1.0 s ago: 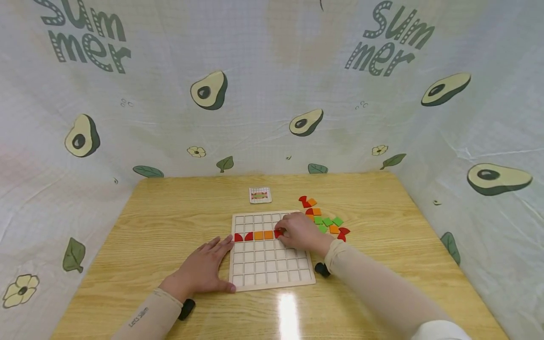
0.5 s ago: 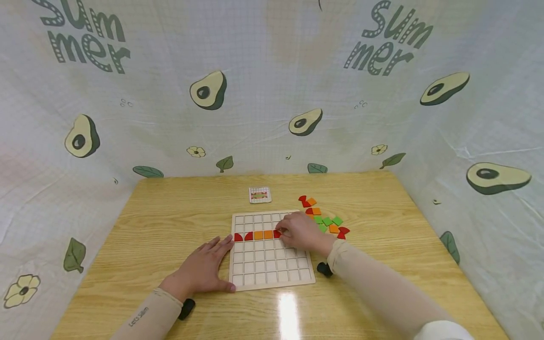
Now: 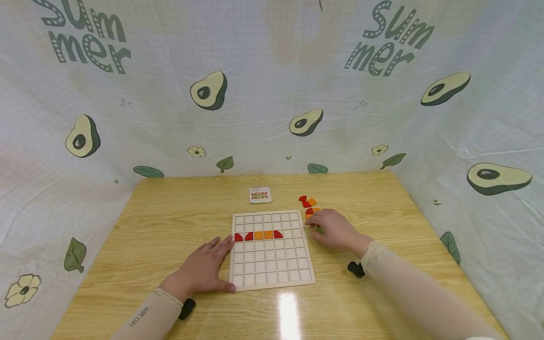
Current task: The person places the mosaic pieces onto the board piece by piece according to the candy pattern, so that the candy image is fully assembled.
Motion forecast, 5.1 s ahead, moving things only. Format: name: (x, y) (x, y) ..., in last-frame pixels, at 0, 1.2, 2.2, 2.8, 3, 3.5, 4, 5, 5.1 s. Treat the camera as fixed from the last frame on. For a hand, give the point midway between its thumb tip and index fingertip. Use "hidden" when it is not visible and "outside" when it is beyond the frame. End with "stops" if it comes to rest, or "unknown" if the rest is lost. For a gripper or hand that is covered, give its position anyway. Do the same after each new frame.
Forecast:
red quarter-circle tile: hidden (344, 230) (345, 231) (346, 231) (347, 230) (329, 226) (292, 230) (288, 233) (288, 233)
right hand: (311, 231) (349, 233) (348, 234) (351, 233) (351, 233) (333, 227) (295, 233) (289, 236) (289, 236)

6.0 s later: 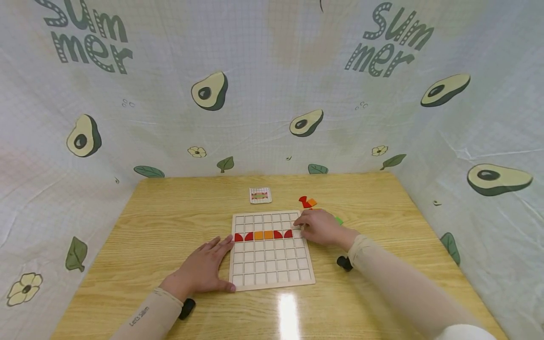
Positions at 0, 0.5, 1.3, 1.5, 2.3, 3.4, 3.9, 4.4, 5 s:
orange square tile: hidden hidden (333, 229) (333, 230) (332, 230) (281, 230) (246, 243) (240, 246) (238, 247)
right hand: (300, 231) (327, 223) (336, 232) (336, 232) (335, 233) (281, 232) (244, 245) (239, 249) (238, 249)

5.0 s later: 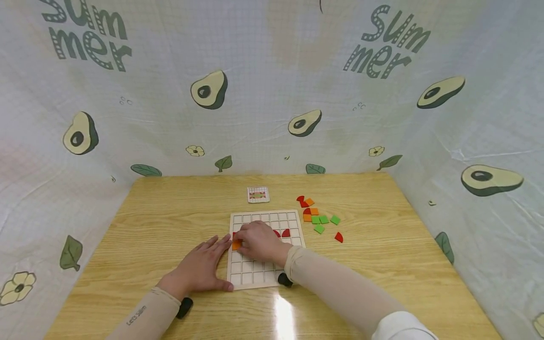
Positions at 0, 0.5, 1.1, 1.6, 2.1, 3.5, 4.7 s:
green square tile: (319, 229) (319, 229) (319, 229) (319, 229) (320, 229) (321, 229) (263, 236)
right hand: (236, 248) (241, 247) (293, 232) (322, 230) (323, 232) (325, 232) (264, 238)

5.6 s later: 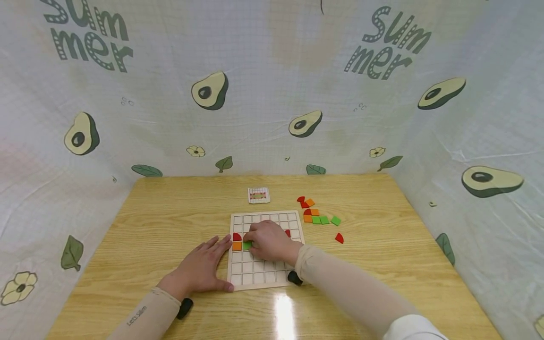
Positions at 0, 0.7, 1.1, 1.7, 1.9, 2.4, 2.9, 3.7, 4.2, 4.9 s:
green square tile: (336, 221) (336, 221) (336, 221) (336, 221) (336, 220) (337, 221) (337, 221) (315, 221) (276, 232) (258, 244)
right hand: (246, 248) (249, 246) (271, 238) (331, 223) (338, 221) (341, 223) (341, 223) (317, 224) (276, 235) (258, 247)

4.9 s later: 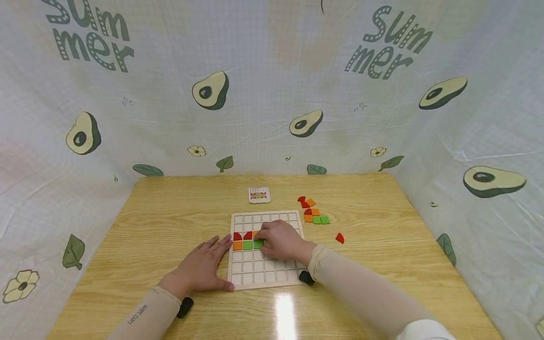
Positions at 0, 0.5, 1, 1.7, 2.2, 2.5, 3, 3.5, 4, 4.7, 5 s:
green square tile: (325, 220) (325, 220) (325, 220) (325, 220) (326, 220) (325, 221) (325, 222) (327, 221) (326, 223) (315, 226) (307, 229)
right hand: (258, 247) (258, 246) (281, 235) (328, 221) (328, 224) (328, 224) (327, 225) (330, 224) (330, 225) (318, 229) (308, 232)

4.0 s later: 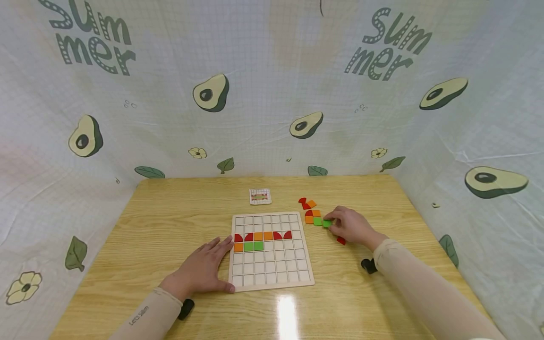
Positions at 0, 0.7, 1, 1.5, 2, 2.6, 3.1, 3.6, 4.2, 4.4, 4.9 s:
green square tile: (326, 224) (316, 227) (308, 230) (280, 238) (269, 245) stops
right hand: (330, 227) (319, 230) (309, 233) (281, 241) (271, 248) (269, 248) (282, 242) (307, 231) (321, 224) stops

